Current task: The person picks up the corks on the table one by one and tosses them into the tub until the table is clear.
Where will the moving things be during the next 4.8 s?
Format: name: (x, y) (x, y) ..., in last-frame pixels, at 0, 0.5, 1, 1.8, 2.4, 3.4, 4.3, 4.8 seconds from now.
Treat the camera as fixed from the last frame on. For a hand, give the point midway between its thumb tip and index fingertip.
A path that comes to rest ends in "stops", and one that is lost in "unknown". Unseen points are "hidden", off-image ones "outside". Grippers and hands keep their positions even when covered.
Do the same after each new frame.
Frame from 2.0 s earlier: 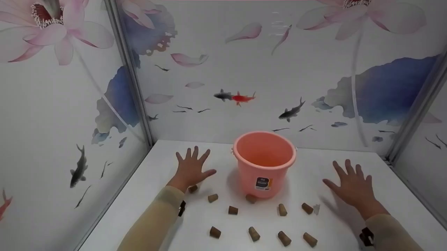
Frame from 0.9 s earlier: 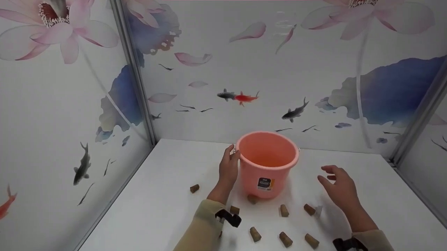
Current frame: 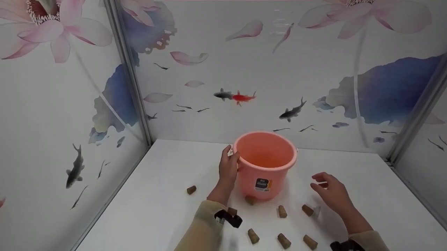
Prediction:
brown cork: (307, 210) (307, 210) (307, 210) (308, 208) (308, 199) (318, 154) (291, 135) (279, 136)
right hand: (313, 182) (306, 195) (305, 203) (305, 210) (307, 203) (315, 156) (288, 138) (277, 140)

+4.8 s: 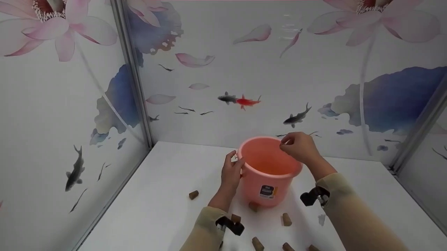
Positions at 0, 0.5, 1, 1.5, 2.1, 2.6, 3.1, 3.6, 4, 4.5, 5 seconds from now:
right hand: (283, 146) (284, 147) (294, 147) (306, 147) (318, 160) (322, 174) (324, 189) (320, 201) (318, 213) (314, 228) (310, 240)

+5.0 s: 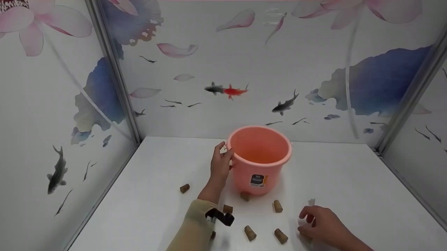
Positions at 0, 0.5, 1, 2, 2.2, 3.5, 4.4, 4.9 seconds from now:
brown cork: (306, 236) (305, 235) (304, 234) (304, 228) (305, 224) (305, 204) (305, 187) (306, 165)
right hand: (301, 224) (299, 230) (298, 233) (302, 230) (301, 227) (300, 207) (302, 188) (304, 167)

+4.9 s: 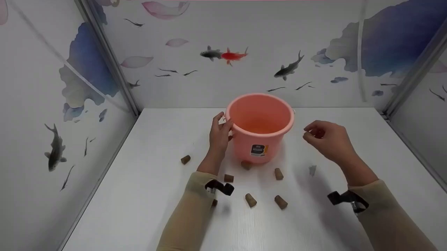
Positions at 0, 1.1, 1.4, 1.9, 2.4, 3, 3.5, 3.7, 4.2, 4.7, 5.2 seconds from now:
brown cork: (309, 133) (298, 101) (290, 102) (283, 101) (277, 101) hidden hidden hidden hidden hidden hidden
right hand: (307, 135) (295, 101) (287, 103) (281, 102) (273, 103) (274, 107) (288, 106) (296, 106) (304, 115) (299, 132) (292, 142)

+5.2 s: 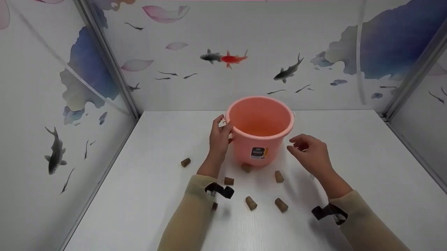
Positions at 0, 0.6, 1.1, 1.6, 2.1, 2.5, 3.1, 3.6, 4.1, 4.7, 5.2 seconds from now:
brown cork: (279, 176) (279, 176) (279, 176) (279, 176) (279, 176) (279, 176) (281, 170) (284, 165) (297, 153) (306, 139) (307, 128)
right hand: (292, 145) (283, 155) (276, 165) (275, 169) (275, 173) (276, 174) (277, 172) (281, 166) (295, 153) (303, 140) (305, 129)

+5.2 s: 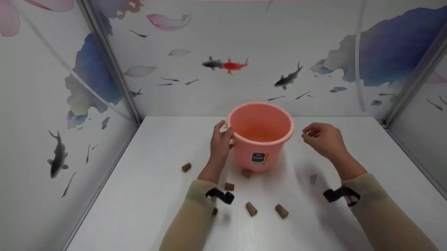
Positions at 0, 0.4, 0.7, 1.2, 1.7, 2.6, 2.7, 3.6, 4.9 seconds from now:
brown cork: (307, 135) (307, 124) (302, 114) (284, 112) (273, 113) hidden hidden hidden hidden
right hand: (305, 135) (305, 124) (300, 115) (281, 113) (271, 115) (280, 115) (285, 113) (308, 144) (278, 188)

